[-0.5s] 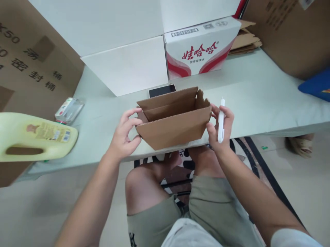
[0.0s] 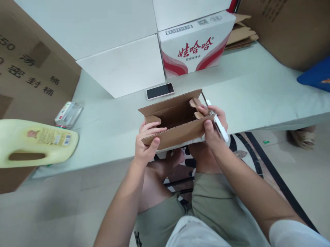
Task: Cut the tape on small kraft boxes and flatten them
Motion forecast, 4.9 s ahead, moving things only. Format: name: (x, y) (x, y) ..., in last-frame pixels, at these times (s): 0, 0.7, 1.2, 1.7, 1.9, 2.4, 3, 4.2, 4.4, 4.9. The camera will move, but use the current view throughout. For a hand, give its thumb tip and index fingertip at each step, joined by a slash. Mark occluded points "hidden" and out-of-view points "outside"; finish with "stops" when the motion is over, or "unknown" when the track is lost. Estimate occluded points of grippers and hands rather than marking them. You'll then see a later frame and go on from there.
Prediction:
white utility knife: (219, 123) (217, 120) (215, 123) (213, 119) (214, 120) (214, 121) (212, 121) (200, 112) stops
small kraft box: (176, 122) (174, 124) (175, 124) (176, 123) (177, 126) (178, 126) (177, 126) (173, 118) (172, 117) (144, 110)
left hand: (158, 138)/(165, 131) (159, 134)/(145, 117) (158, 138)/(134, 117) (157, 135)/(139, 115) (158, 136)/(147, 121) (157, 135)/(153, 127) (157, 134)/(155, 125) (169, 138)/(165, 115) (169, 138)/(165, 115) (130, 120)/(130, 111)
right hand: (204, 123)/(207, 109) (203, 120)/(212, 108) (205, 124)/(209, 112) (205, 121)/(206, 112) (205, 123)/(208, 113) (206, 124)/(207, 114) (205, 122)/(206, 114) (193, 112)/(192, 104) (192, 113)/(192, 105) (192, 111)/(194, 103)

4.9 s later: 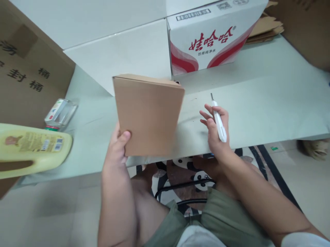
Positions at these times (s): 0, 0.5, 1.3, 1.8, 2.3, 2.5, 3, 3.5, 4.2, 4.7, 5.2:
white utility knife: (219, 121) (206, 135) (228, 130) (226, 132) (224, 130) (214, 135) (235, 134) (171, 149) (176, 144) (176, 146) (182, 149)
small kraft box: (148, 115) (164, 110) (187, 114) (187, 121) (186, 124) (177, 132) (180, 138) (180, 135) (182, 134) (184, 131) (184, 131)
left hand: (131, 130)/(131, 116) (141, 122)/(158, 120) (169, 124)/(167, 119) (168, 127)/(163, 121) unknown
right hand: (208, 121)/(210, 110) (192, 149)/(197, 127) (213, 141)/(217, 123) (216, 140)/(217, 125) (215, 136)/(214, 121) (207, 144)/(203, 128) (221, 139)/(225, 124) (178, 146)/(172, 134) (173, 140)/(171, 134) (176, 143)/(168, 137) (183, 145)/(174, 142)

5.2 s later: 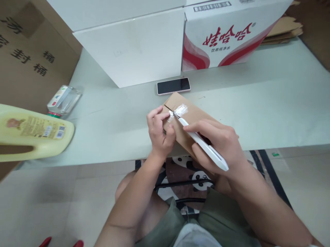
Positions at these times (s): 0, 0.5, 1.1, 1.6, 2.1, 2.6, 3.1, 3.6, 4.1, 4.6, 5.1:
white utility knife: (201, 143) (215, 136) (201, 138) (200, 139) (199, 137) (245, 130) (219, 114) (215, 112) stops
small kraft box: (193, 127) (192, 130) (192, 129) (193, 126) (194, 127) (193, 132) (169, 118) (173, 114) (178, 107) (183, 111) (168, 122)
left hand: (172, 126)/(169, 115) (172, 126)/(169, 115) (171, 125)/(170, 115) (171, 125)/(170, 115) (171, 125)/(170, 116) (170, 126)/(169, 115) (145, 115)/(144, 108) (141, 116)/(141, 120) (146, 123)/(145, 109) (148, 119)/(143, 113) unknown
right hand: (193, 141)/(185, 137) (200, 139)/(190, 127) (188, 135)/(181, 128) (189, 137)/(181, 132) (189, 134)/(183, 130) (228, 126)/(229, 114) (206, 124)/(214, 105) (203, 135)/(197, 121) (200, 127)/(205, 115) (222, 116)/(217, 116) (216, 116)/(216, 121)

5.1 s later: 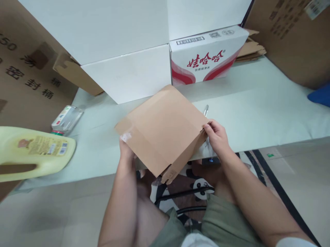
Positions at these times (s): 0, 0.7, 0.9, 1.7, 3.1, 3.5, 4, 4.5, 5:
small kraft box: (162, 132) (157, 124) (154, 121) (308, 89) hidden hidden hidden hidden hidden
small kraft box: (77, 75) (77, 75) (77, 75) (77, 75) (77, 75) (77, 75) (78, 79) (81, 113) (157, 131)
right hand: (202, 125)/(203, 129) (196, 125)/(196, 129) (188, 126)/(191, 129) (278, 132)/(281, 138) (220, 121)/(221, 118) (124, 113)/(124, 112) (61, 91)/(50, 72) (88, 116)/(86, 116) (184, 135)/(181, 123)

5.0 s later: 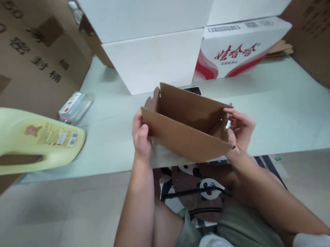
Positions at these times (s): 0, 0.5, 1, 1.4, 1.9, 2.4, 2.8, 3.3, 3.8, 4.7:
small kraft box: (186, 125) (199, 120) (196, 123) (196, 122) (196, 126) (196, 126) (196, 126) (195, 126) (177, 119) (206, 106)
left hand: (143, 125)/(146, 108) (165, 121)/(174, 121) (168, 121)/(167, 130) (170, 124)/(161, 106) (174, 127)/(166, 108) (169, 125)/(172, 118) (166, 126)/(173, 119) (164, 129)/(172, 120) (141, 126)/(144, 119) (180, 124)/(183, 125)
right hand: (226, 130)/(228, 117) (260, 148)/(232, 113) (232, 141)/(231, 117) (233, 136)/(236, 107) (233, 138)/(225, 120) (231, 137)/(226, 123) (232, 137)/(222, 124) (232, 134)/(226, 130) (232, 130)/(221, 110) (239, 125)/(236, 102)

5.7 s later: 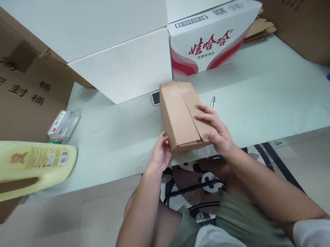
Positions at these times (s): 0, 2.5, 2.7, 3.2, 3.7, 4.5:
white utility knife: (213, 103) (199, 139) (196, 135) (197, 135) (197, 131) (198, 139)
small kraft box: (185, 117) (182, 141) (181, 140) stops
left hand: (169, 136)/(169, 131) (164, 138)/(160, 124) stops
right hand: (208, 135)/(194, 119) (196, 144)/(194, 136) (197, 141)/(193, 137) (195, 138)/(194, 136) (194, 131)/(196, 133) (198, 141)/(198, 144)

